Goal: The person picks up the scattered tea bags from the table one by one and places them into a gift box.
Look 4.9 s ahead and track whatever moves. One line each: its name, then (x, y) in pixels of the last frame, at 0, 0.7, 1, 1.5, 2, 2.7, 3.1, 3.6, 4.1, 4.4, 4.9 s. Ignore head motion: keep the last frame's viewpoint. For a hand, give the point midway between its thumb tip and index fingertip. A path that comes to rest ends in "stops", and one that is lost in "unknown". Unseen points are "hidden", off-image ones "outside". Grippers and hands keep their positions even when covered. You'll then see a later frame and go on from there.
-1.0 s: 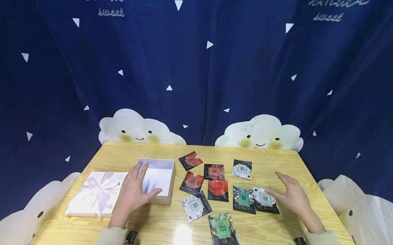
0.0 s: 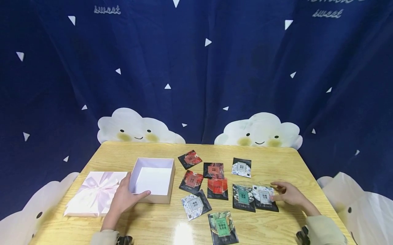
white and black tea bag: (265, 198) (265, 197) (266, 197) (268, 193) (265, 186) (254, 176) (247, 171) (238, 166) (227, 163) (222, 160) (208, 159)
right hand: (271, 191) (271, 195) (274, 192) (281, 187) (278, 181) (268, 171) (260, 166) (251, 161) (241, 158) (235, 156) (222, 153)

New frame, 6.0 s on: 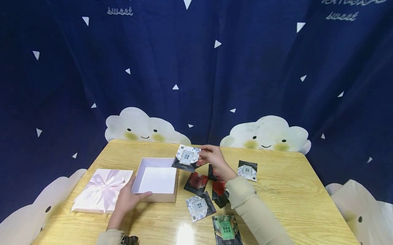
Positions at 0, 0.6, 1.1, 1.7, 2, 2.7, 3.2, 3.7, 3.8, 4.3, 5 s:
white and black tea bag: (187, 158) (172, 164) (161, 171) (156, 181) stops
right hand: (200, 151) (185, 156) (173, 162) (174, 165) (177, 166) (190, 167) (200, 170) (211, 172) (213, 172) (223, 174) (238, 179)

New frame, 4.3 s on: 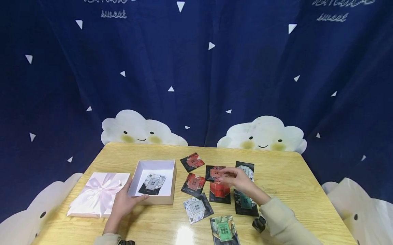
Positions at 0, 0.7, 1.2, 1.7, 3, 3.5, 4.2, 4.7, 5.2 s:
teal and black tea bag: (246, 202) (246, 202) (246, 202) (246, 202) (247, 202) (247, 200) (246, 194) (246, 190) (243, 183)
right hand: (220, 175) (235, 179) (243, 185) (247, 190) (250, 198) (252, 190) (254, 185) (255, 180) (253, 174)

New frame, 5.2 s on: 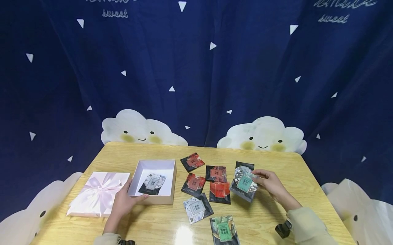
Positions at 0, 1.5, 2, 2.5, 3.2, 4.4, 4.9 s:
teal and black tea bag: (244, 184) (224, 164) (214, 161) (202, 159) (185, 163) (163, 172) (164, 176)
right hand: (253, 175) (233, 157) (224, 153) (212, 152) (195, 155) (172, 163) (172, 167)

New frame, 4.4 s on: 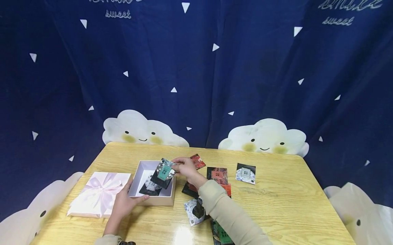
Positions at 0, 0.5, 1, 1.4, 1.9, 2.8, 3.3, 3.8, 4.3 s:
teal and black tea bag: (164, 173) (165, 178) (159, 183) stops
right hand: (173, 164) (173, 168) (179, 166) (187, 166) (200, 167) (228, 166) (242, 164) (250, 165) (252, 169)

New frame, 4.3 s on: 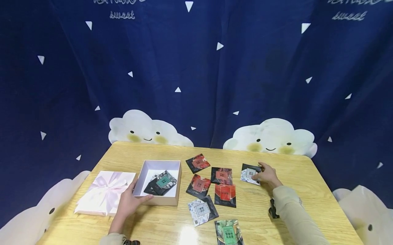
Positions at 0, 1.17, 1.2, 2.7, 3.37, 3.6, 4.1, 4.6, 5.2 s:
white and black tea bag: (251, 174) (250, 171) (250, 171) (207, 161) (181, 164) (172, 168) (160, 181) stops
right hand: (257, 169) (259, 168) (259, 167) (218, 157) (191, 159) (181, 163) (174, 171) (192, 170) (216, 167)

